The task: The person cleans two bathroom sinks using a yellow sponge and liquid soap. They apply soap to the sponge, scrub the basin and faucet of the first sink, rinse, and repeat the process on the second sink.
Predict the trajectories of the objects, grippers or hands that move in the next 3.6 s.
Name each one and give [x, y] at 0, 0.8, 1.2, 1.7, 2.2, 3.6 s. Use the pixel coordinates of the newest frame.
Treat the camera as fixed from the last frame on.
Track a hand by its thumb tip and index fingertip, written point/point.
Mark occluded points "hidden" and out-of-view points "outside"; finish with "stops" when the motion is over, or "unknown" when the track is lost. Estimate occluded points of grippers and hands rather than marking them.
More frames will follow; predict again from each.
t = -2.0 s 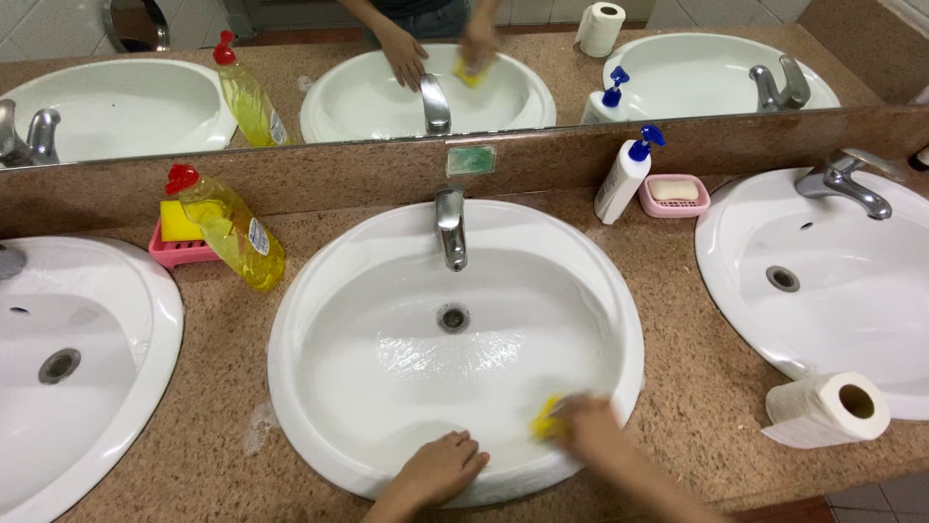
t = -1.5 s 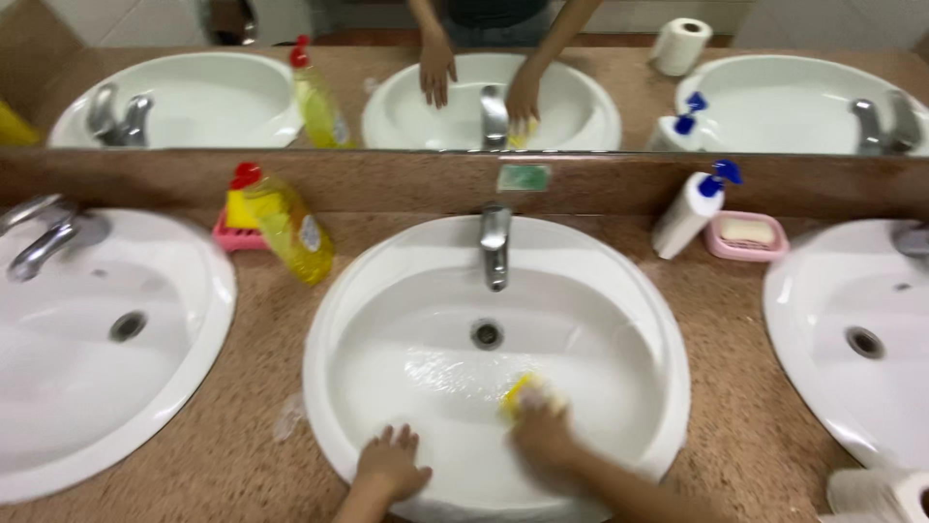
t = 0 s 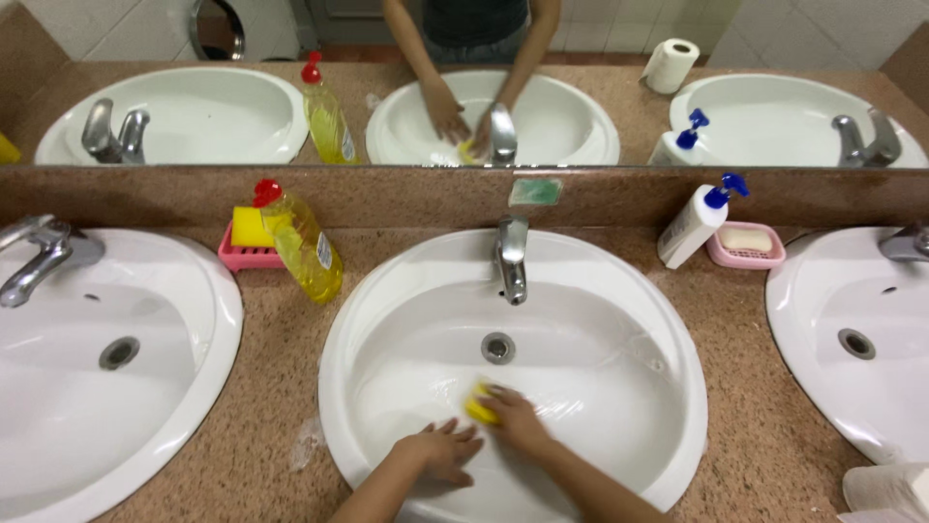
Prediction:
yellow sponge with green scouring side: [480, 407] [526, 249] [489, 224] [503, 259] [660, 293] hidden
left hand: [467, 487]/[479, 440] [486, 276]/[481, 268] [477, 270]/[479, 270] [481, 271]/[482, 269] [587, 328]/[582, 329] outside
right hand: [494, 418]/[484, 392] [533, 264]/[539, 240] [493, 240]/[493, 222] [503, 271]/[506, 249] [666, 306]/[661, 277] [892, 431]/[872, 403]

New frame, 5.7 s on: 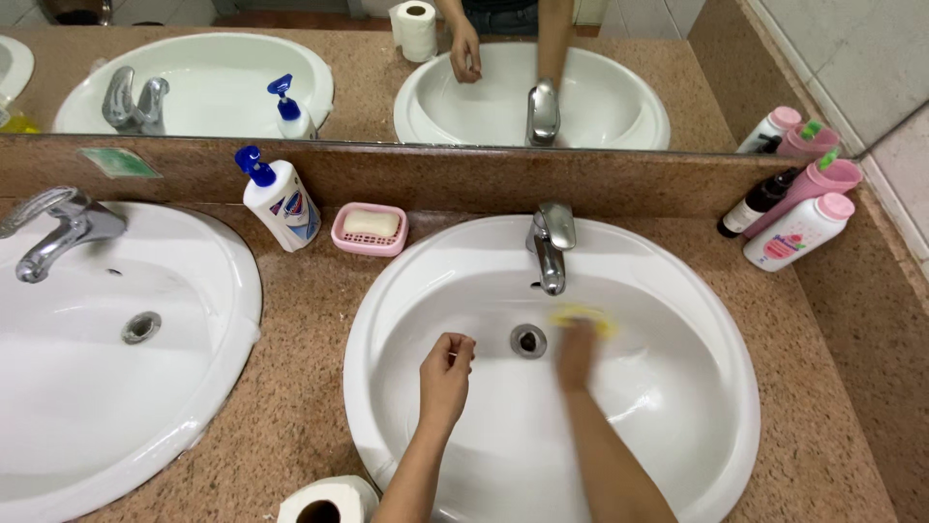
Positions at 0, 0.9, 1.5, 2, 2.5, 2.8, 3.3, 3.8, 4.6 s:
yellow sponge with green scouring side: [581, 321] [490, 240] [428, 271] [378, 409] [717, 414] [576, 483] [525, 368] [514, 338] [589, 229]
left hand: [469, 342]/[473, 350] [422, 387]/[427, 391] [322, 411]/[358, 414] [328, 395]/[356, 400] [451, 403]/[450, 402] [473, 396]/[471, 396] [499, 366]/[498, 366] [506, 349]/[503, 354] [492, 341]/[492, 348]
right hand: [566, 320]/[568, 315] [485, 253]/[489, 251] [432, 274]/[435, 272] [378, 422]/[378, 405] [686, 421]/[694, 412] [606, 491]/[604, 466] [521, 396]/[522, 385] [504, 367]/[506, 362] [568, 260]/[574, 244]

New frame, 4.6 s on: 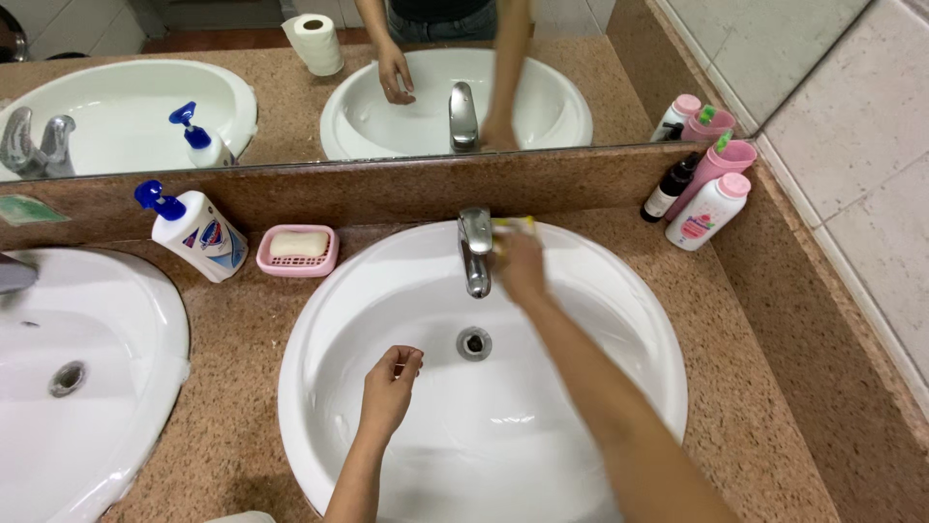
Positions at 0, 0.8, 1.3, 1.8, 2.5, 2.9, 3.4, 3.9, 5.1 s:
yellow sponge with green scouring side: [512, 230] [511, 255] [402, 277] [309, 498] [662, 366] [493, 236] [455, 215] [490, 223] [488, 336]
left hand: [417, 354]/[421, 360] [413, 401]/[414, 403] [319, 434]/[326, 432] [255, 444]/[278, 439] [464, 353]/[467, 353] [457, 280]/[471, 286] [436, 260]/[458, 268] [440, 263]/[454, 263] [481, 212]/[486, 230]
right hand: [496, 262]/[501, 245] [505, 274]/[513, 248] [404, 309]/[411, 281] outside/[310, 475] [645, 393]/[672, 364] [487, 256]/[501, 229] [448, 248]/[446, 220] [459, 188]/[458, 212] [498, 336]/[506, 314]

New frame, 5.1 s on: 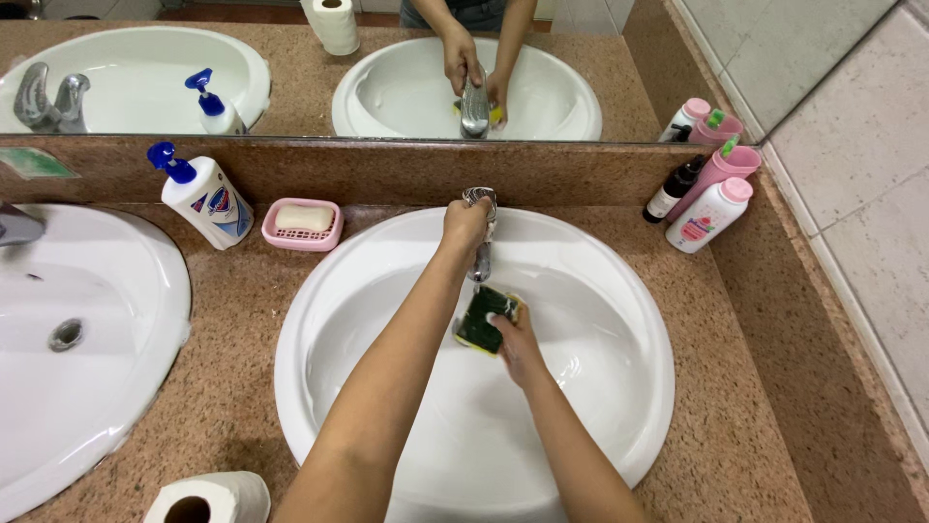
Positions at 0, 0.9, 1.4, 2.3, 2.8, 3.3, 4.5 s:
yellow sponge with green scouring side: [485, 320] [472, 308] [483, 312] [475, 324] [427, 331] [419, 337] [477, 318]
left hand: [487, 198]/[491, 216] [463, 317]/[459, 311] [487, 202]/[498, 220] [472, 298]/[476, 294] [343, 375]/[345, 368] [338, 387]/[317, 359] [409, 341]/[418, 335]
right hand: [494, 320]/[504, 300] [492, 285]/[465, 295] [512, 289]/[483, 283] [492, 295]/[479, 301] [402, 339]/[420, 333] [416, 361]/[425, 341] [511, 306]/[478, 294]

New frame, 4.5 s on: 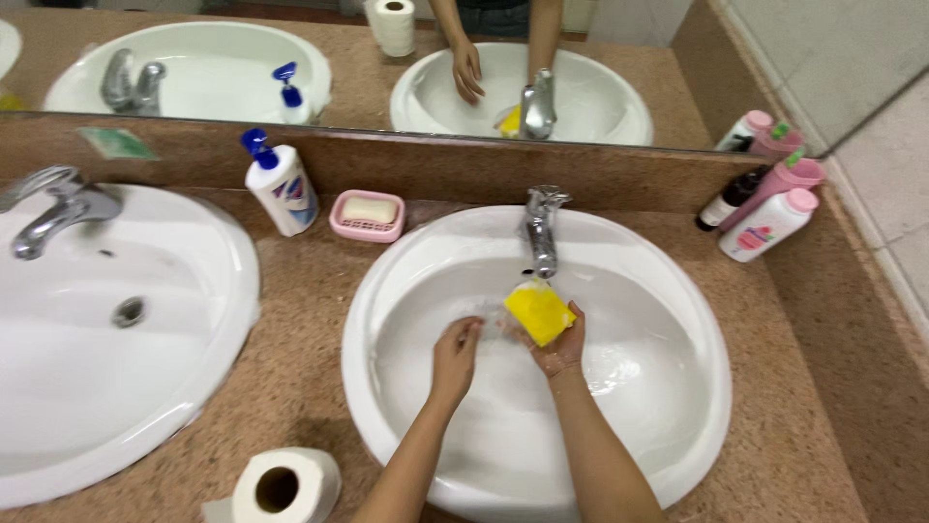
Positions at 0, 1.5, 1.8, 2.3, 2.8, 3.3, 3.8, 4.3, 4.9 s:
yellow sponge with green scouring side: [539, 311] [524, 322] [528, 325] [529, 310] [572, 308] [568, 189] [570, 286] [536, 312] [564, 187]
left hand: [476, 328]/[482, 324] [533, 289]/[536, 286] [511, 289]/[517, 290] [506, 295]/[509, 297] [515, 277]/[537, 283] [539, 285]/[546, 284] [515, 261]/[523, 264] [497, 273]/[518, 272] [542, 273]/[556, 282]
right hand: [574, 301]/[540, 288] [538, 281]/[524, 290] [542, 278]/[528, 295] [550, 271]/[528, 284] [589, 268]/[562, 270] [554, 144]/[553, 181] [608, 265]/[579, 258] [563, 284]/[531, 290] [562, 118]/[555, 166]

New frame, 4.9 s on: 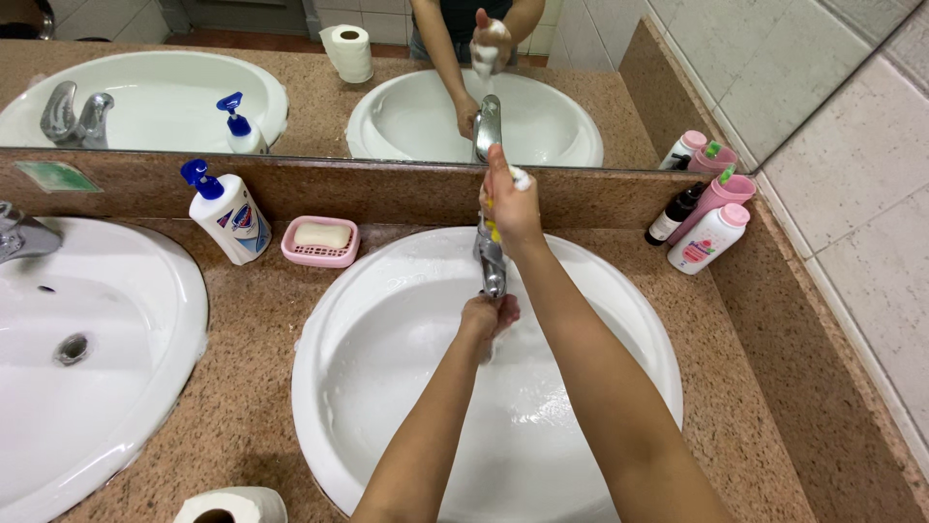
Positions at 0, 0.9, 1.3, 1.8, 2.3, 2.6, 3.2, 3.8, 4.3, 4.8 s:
yellow sponge with green scouring side: [501, 211] [481, 317] [490, 327] [486, 335] [483, 316] [488, 330] [494, 213] [498, 226] [466, 254] [476, 220]
left hand: [498, 292]/[512, 300] [455, 284]/[463, 285] [462, 297]/[481, 297] [466, 299]/[487, 304] [452, 295]/[470, 295] [473, 297]/[487, 306] [465, 269]/[475, 275] [478, 226]/[494, 230] [446, 232]/[466, 229] [437, 253]/[451, 252]
right hand: [493, 145]/[492, 190] [521, 296]/[478, 287] [510, 300]/[482, 301] [500, 296]/[481, 306] [515, 291]/[479, 290] [508, 296]/[484, 307] [478, 221]/[477, 215] [518, 203]/[498, 206] [468, 273]/[469, 257] [475, 258]/[473, 231]

